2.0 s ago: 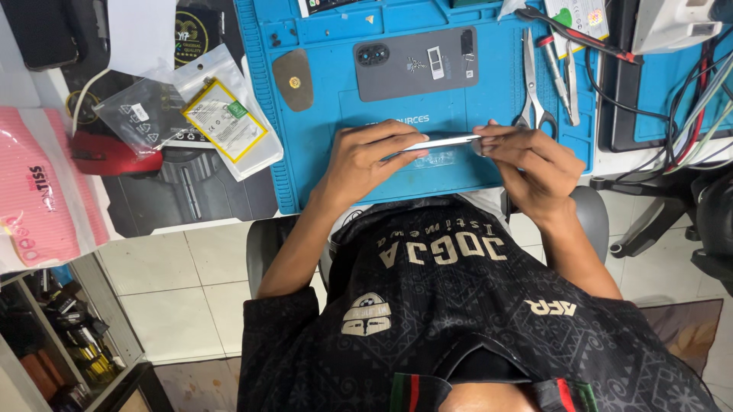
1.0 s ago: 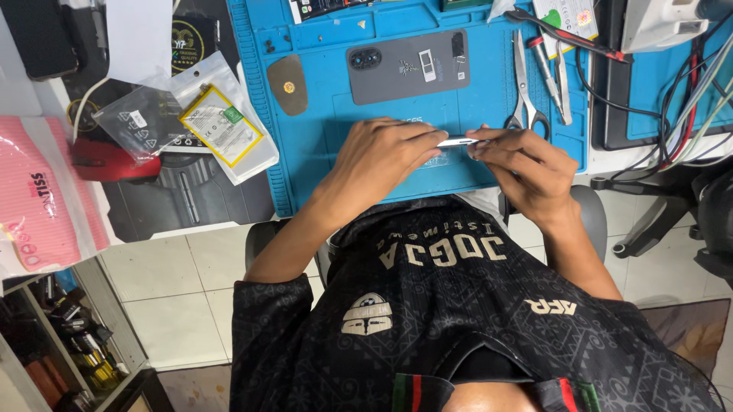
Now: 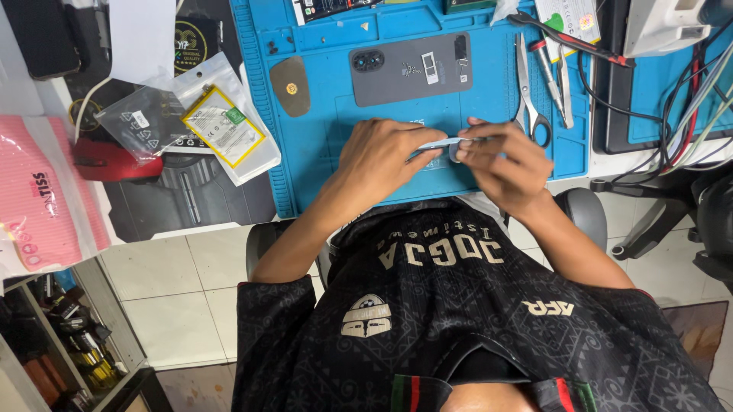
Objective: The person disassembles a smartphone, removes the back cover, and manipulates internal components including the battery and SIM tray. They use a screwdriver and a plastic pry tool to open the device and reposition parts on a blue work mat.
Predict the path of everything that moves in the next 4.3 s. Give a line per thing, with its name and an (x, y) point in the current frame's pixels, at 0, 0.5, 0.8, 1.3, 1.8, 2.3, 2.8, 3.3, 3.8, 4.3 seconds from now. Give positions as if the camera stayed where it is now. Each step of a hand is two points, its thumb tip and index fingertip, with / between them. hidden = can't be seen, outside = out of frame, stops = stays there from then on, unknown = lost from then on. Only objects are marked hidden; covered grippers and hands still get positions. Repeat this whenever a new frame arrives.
smartphone body with screen and battery: (441, 142) (429, 140) (426, 140) (425, 143) (425, 145) (426, 147) (420, 149) (391, 143) (430, 124) (443, 124)
light blue phone frame: (441, 143) (429, 143) (426, 142) (425, 145) (425, 146) (426, 148) (420, 152) (391, 145) (430, 126) (443, 126)
small gray plastic pry pick: (455, 152) (457, 151) (455, 150) (470, 151) (439, 157) (443, 157) (409, 164) (394, 152) (465, 139) (476, 139)
left hand: (441, 154)/(443, 140) (414, 155)/(413, 137) (413, 156)/(414, 138) (415, 156)/(417, 139) (415, 156)/(417, 140) (415, 157)/(417, 142) (407, 161)/(412, 143) (402, 154)/(400, 130) (446, 137)/(449, 117) (460, 137)/(464, 118)
right hand: (455, 153)/(460, 153) (456, 152)/(462, 154) (453, 152)/(460, 156) (459, 154)/(470, 162) (442, 162)/(447, 162) (443, 162)/(451, 162) (409, 169)/(421, 172) (401, 152)/(405, 151) (460, 134)/(477, 145) (470, 134)/(491, 140)

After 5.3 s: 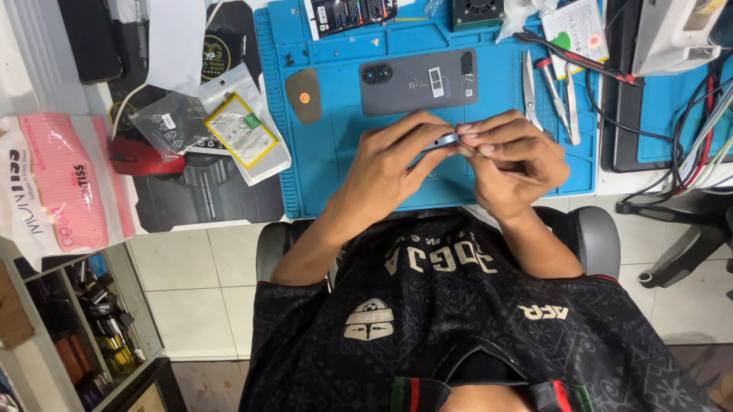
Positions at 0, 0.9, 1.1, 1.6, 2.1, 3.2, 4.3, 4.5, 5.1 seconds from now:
smartphone body with screen and battery: (440, 141) (445, 138) (449, 140) (469, 142) (479, 131) (470, 140) (445, 143) (448, 143) (469, 135)
light blue phone frame: (440, 142) (445, 139) (449, 141) (469, 143) (479, 133) (470, 141) (445, 144) (448, 144) (469, 136)
small gray plastic pry pick: hidden hidden hidden (488, 153) (513, 139) (468, 157) (506, 146) (512, 147) (531, 143)
left hand: (455, 154)/(452, 133) (466, 150)/(459, 129) (466, 154)/(460, 132) (483, 165)/(473, 137) (497, 148)/(485, 114) (494, 141)/(477, 132) (487, 140)/(486, 130) (504, 147)/(493, 130) (510, 154)/(505, 126)
right hand: (464, 139)/(489, 150) (474, 139)/(500, 154) (474, 142)/(499, 154) (488, 147)/(516, 165) (510, 136)/(527, 142) (472, 153)/(485, 162) (516, 138)/(530, 151) (523, 138)/(540, 149) (537, 141)/(551, 147)

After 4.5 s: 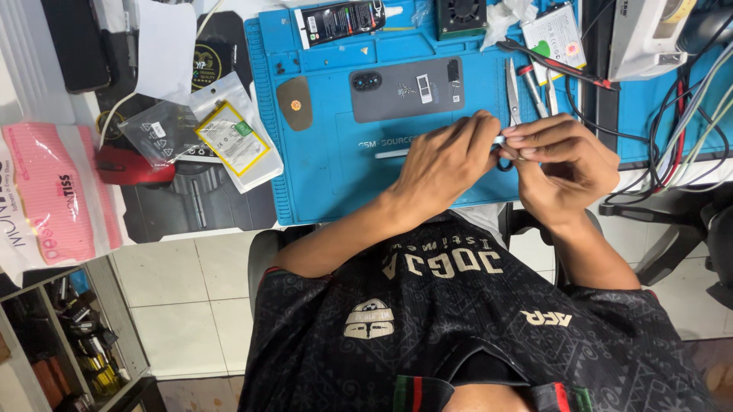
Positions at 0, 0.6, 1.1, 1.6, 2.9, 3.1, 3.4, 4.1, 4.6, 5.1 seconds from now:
smartphone body with screen and battery: (441, 147) (460, 139) (464, 147) (451, 142) (438, 140) (436, 141) (446, 137) (450, 138) (443, 127) (439, 137)
light blue phone frame: (441, 148) (460, 141) (464, 148) (452, 143) (438, 142) (436, 142) (446, 138) (450, 139) (443, 129) (439, 138)
small gray plastic pry pick: (503, 150) (521, 146) (487, 156) (465, 154) (436, 153) (432, 153) (428, 152) (407, 158) (417, 138) hidden
left hand: (495, 150)/(484, 133) (500, 158)/(495, 131) (468, 160)/(469, 142) (439, 162)/(445, 136) (417, 158)/(425, 136) (418, 157)/(426, 137) (417, 157)/(425, 137) (408, 157)/(420, 133) (413, 142)/(414, 119) (441, 147)/(441, 125)
right hand: (513, 141)/(529, 151) (526, 144)/(539, 149) (489, 157)/(500, 159) (466, 154)/(477, 160) (436, 155)/(446, 155) (431, 155)/(443, 155) (426, 154)/(439, 156) (406, 157)/(418, 159) (417, 138)/(431, 138) (455, 141)/(483, 151)

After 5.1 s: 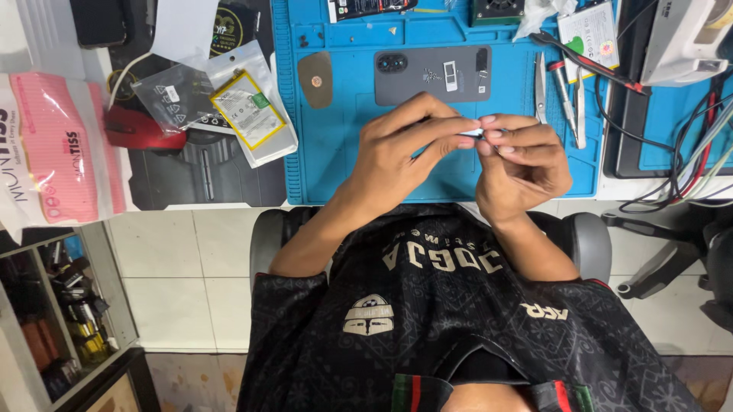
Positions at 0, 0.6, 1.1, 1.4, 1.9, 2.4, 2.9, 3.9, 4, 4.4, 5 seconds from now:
smartphone body with screen and battery: (467, 133) (469, 129) (470, 130) (472, 130) (482, 141) (467, 137) (464, 138) (467, 138) (472, 141) (458, 142) (465, 154)
light blue phone frame: (467, 134) (469, 130) (470, 131) (472, 131) (482, 142) (467, 138) (464, 138) (467, 136) (472, 137) (460, 139) (470, 150)
small gray plastic pry pick: hidden hidden hidden hidden (490, 152) (487, 153) (482, 155) (473, 123) (473, 120) (470, 109) (467, 124)
left hand: (470, 143)/(475, 120) (479, 138)/(480, 116) (480, 135)/(478, 116) (475, 136)/(475, 118) (477, 143)/(491, 120) (493, 155)/(468, 79) (494, 147)/(449, 93) (499, 138)/(441, 106) (496, 142)/(443, 105) (497, 175)/(430, 82) (487, 210)/(441, 96)
right hand: (482, 138)/(509, 152) (482, 139)/(508, 149) (485, 134)/(509, 142) (480, 135)/(507, 149) (495, 151)/(511, 161) (486, 145)/(506, 153) (473, 151)/(492, 153) (503, 117)/(515, 108) (536, 91)/(538, 87) (500, 182)/(470, 95) (478, 198)/(455, 116)

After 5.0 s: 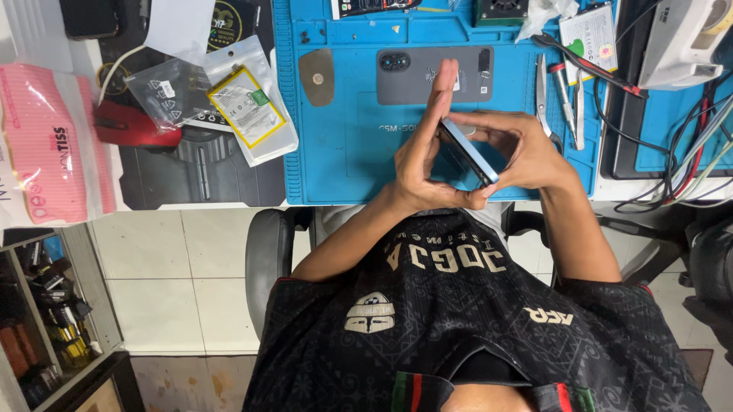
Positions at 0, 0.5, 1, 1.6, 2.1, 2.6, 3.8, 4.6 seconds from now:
smartphone body with screen and battery: (466, 153) (456, 163) (447, 177) (433, 187) (440, 182) (441, 173) (450, 152) (449, 146)
light blue phone frame: (471, 150) (476, 154) (466, 172) (452, 181) (460, 174) (464, 171) (449, 154) (466, 160)
small gray plastic pry pick: (468, 123) (465, 134) (456, 136) (449, 141) (453, 138) (469, 129) hidden hidden
left hand: (488, 210)/(445, 94) (481, 211)/(438, 106) (465, 222)/(444, 134) (421, 196)/(424, 188) (423, 189)/(425, 183) (425, 202)/(418, 153) (408, 188)/(399, 108) (408, 188)/(411, 157)
right hand: (478, 198)/(455, 116) (475, 201)/(459, 122) (466, 207)/(446, 122) (458, 208)/(437, 129) (462, 206)/(445, 126) (466, 199)/(459, 114) (456, 193)/(471, 109) (515, 96)/(518, 89)

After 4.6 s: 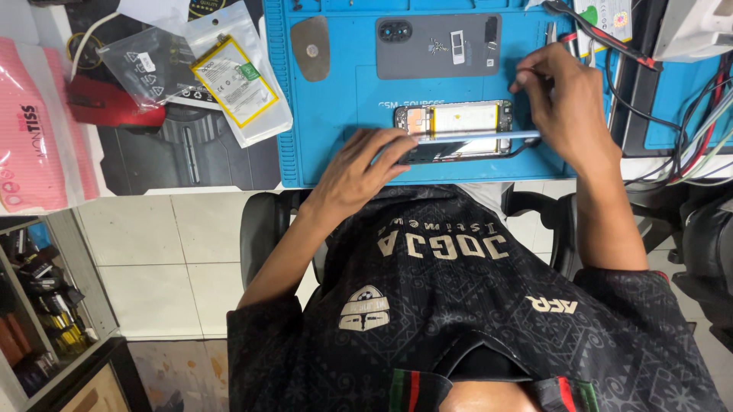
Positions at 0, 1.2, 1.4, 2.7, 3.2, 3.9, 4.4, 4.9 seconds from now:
light blue phone frame: (470, 142) (470, 160) (467, 161) (468, 163) (468, 162) (451, 155) (450, 160) (450, 161)
silver screwdriver with red cap: (570, 48) (574, 46) (590, 39) outside outside (375, 71) (382, 84) (379, 97)
left hand: (408, 171)/(413, 138) (402, 170)/(431, 165) (402, 170)/(430, 165) (403, 174)/(429, 167) (406, 177)/(428, 166) (427, 149)/(417, 134) (419, 143)/(412, 136) (421, 144)/(414, 139)
right hand: (523, 73)/(527, 65) (583, 72)/(590, 66) (607, 34)/(611, 28) outside/(499, 5) outside (467, 81)/(468, 65) (469, 95)/(472, 81) (472, 104)/(473, 87)

